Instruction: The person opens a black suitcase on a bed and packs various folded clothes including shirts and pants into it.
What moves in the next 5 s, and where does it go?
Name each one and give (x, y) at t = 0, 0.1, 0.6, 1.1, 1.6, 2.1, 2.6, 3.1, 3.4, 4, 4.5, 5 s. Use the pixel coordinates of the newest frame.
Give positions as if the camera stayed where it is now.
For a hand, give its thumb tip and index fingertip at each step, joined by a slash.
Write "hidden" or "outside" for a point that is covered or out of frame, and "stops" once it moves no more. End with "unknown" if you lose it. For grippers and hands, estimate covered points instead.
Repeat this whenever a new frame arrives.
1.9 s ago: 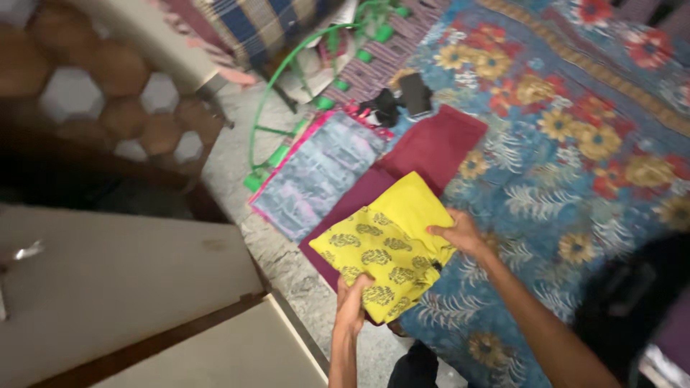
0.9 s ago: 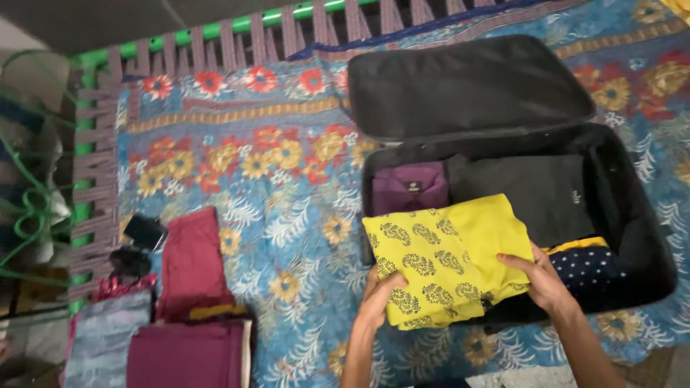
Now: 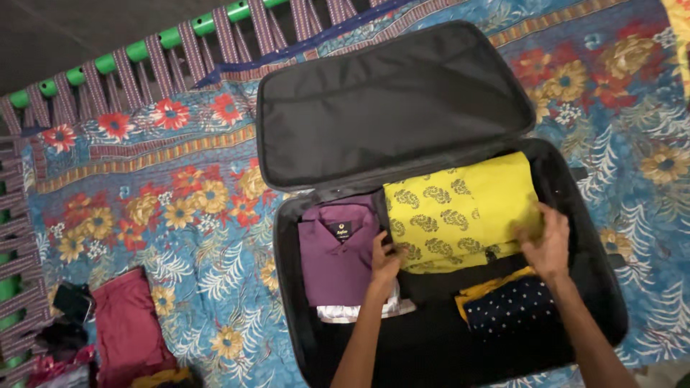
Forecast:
yellow paisley-print garment: (464, 213) (463, 214) (481, 189) stops
plum folded pants: outside outside outside outside outside outside outside outside (288, 363) (354, 297) (353, 265) (339, 248)
left hand: (407, 250)/(387, 234) (409, 254)/(389, 237) (383, 300)/(375, 286) outside outside outside outside outside outside/(254, 357) (367, 332)/(347, 312) (383, 310)/(363, 307) (360, 319)/(352, 305)
right hand: (517, 230)/(534, 203) (502, 236)/(512, 205) (389, 287)/(398, 254) outside/(250, 371) outside/(182, 372) outside/(174, 377) outside (253, 374)/(252, 343) (352, 343)/(352, 311) (385, 268)/(371, 244) (384, 238)/(375, 217) (366, 300)/(353, 271)

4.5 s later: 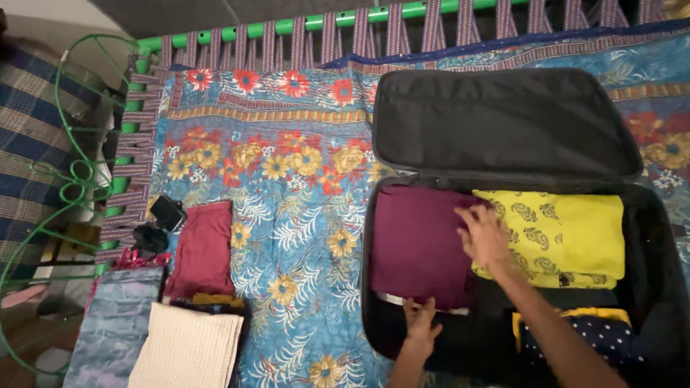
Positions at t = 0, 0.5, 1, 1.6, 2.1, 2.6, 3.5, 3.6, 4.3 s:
plum folded pants: (423, 246) (408, 224) stops
cream striped folded garment: (189, 349) (189, 349) (189, 349) (193, 355) (192, 361) (200, 362) (460, 298) (483, 295) (540, 234)
left hand: (431, 301)/(407, 295) (412, 298)/(404, 285) (302, 333)/(298, 328) outside outside outside/(198, 387) (399, 285)/(397, 273) (420, 278)/(417, 267) (453, 267)/(436, 242)
right hand: (461, 230)/(458, 209) (428, 279)/(426, 248) (306, 309)/(291, 286) (235, 329)/(228, 291) (213, 330)/(218, 310) (234, 336)/(236, 314) (507, 304)/(519, 280) (528, 303)/(539, 282) (516, 272)/(542, 243)

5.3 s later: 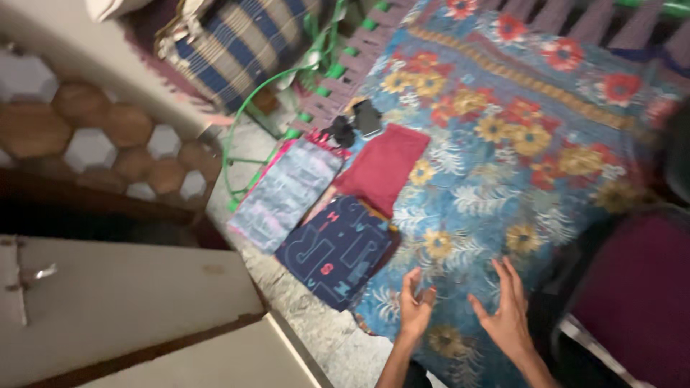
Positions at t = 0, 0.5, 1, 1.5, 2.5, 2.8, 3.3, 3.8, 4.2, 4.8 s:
navy letter-print shirt: (336, 250) (356, 246) (354, 245) (451, 263) (663, 362) (637, 318) (664, 301) stops
left hand: (434, 292)/(421, 272) (356, 289)/(321, 290) (350, 267)/(344, 266) (446, 293)/(440, 268) outside/(563, 322) outside/(542, 332) (569, 370)/(547, 321) (466, 311)/(449, 287) (385, 296)/(369, 279) (354, 293)/(342, 285)
right hand: (470, 297)/(495, 261) (383, 277)/(390, 238) (387, 286)/(396, 252) (457, 297)/(470, 283) outside outside (630, 354)/(645, 328) (490, 283)/(492, 258) (402, 275)/(413, 253) (379, 264)/(404, 265)

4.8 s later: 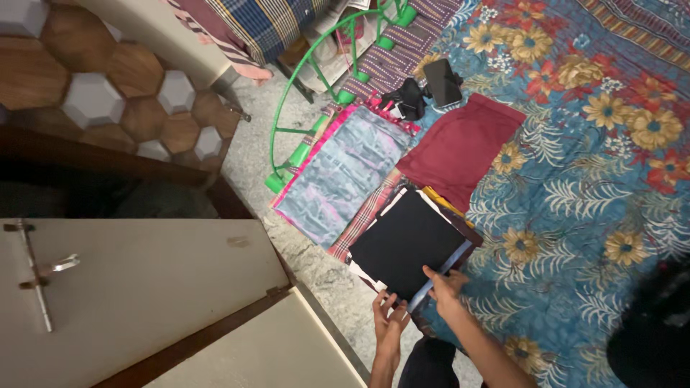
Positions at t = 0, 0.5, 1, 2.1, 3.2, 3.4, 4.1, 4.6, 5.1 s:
black-topped bundle of folded clothes: (408, 245) (406, 243) (400, 240) (458, 307) outside outside outside outside outside
left hand: (401, 307)/(383, 292) (399, 307)/(382, 293) (395, 310)/(380, 295) (411, 287)/(433, 284) outside outside outside outside outside
right hand: (423, 268)/(448, 269) (410, 259)/(438, 263) (402, 263)/(441, 247) (508, 316)/(508, 273) outside outside outside outside outside

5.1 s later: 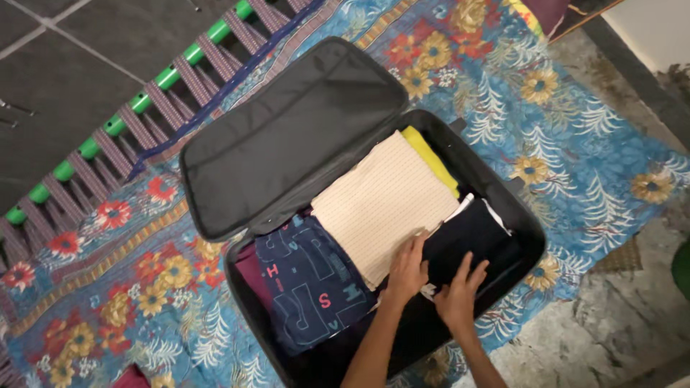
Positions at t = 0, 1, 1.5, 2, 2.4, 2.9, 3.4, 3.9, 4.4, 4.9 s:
black-topped bundle of folded clothes: (469, 248) hidden hidden hidden hidden (457, 264) stops
dark brown folded garment: outside outside outside outside outside outside (352, 361) (338, 276) (312, 270) (312, 270)
left hand: (427, 264)/(425, 231) outside outside outside outside outside outside/(297, 387) (352, 319)/(345, 317) (350, 336)/(339, 328) outside
right hand: (448, 285)/(479, 256) outside/(270, 362) outside outside outside outside (372, 346)/(361, 314) (311, 245)/(291, 231) (360, 296)/(340, 285) outside

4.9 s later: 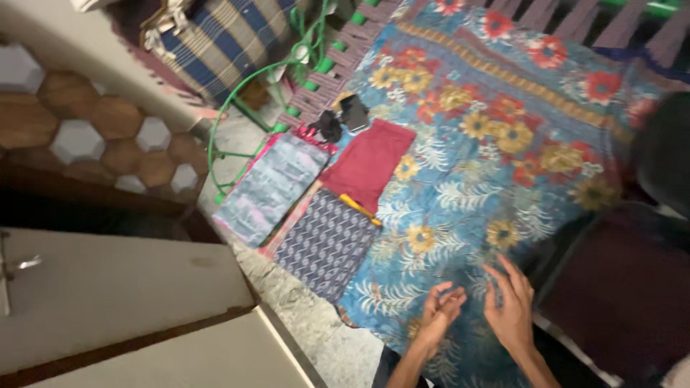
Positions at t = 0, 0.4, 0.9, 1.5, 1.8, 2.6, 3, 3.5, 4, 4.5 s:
blue and white patterned garment: (327, 244) (327, 244) (329, 241) (322, 265) (337, 298) (594, 370) outside outside outside hidden
left hand: (455, 299)/(452, 286) (359, 289)/(344, 282) (318, 289)/(304, 290) (311, 289)/(297, 290) (292, 277)/(308, 271) (517, 321)/(517, 300) outside (641, 365)/(630, 318) (534, 316)/(524, 288) (385, 286)/(372, 275)
right hand: (491, 285)/(488, 266) (381, 246)/(382, 219) (353, 235)/(360, 204) (336, 258)/(334, 241) (348, 294)/(345, 265) outside outside outside (613, 348)/(640, 324) (439, 301)/(440, 272)

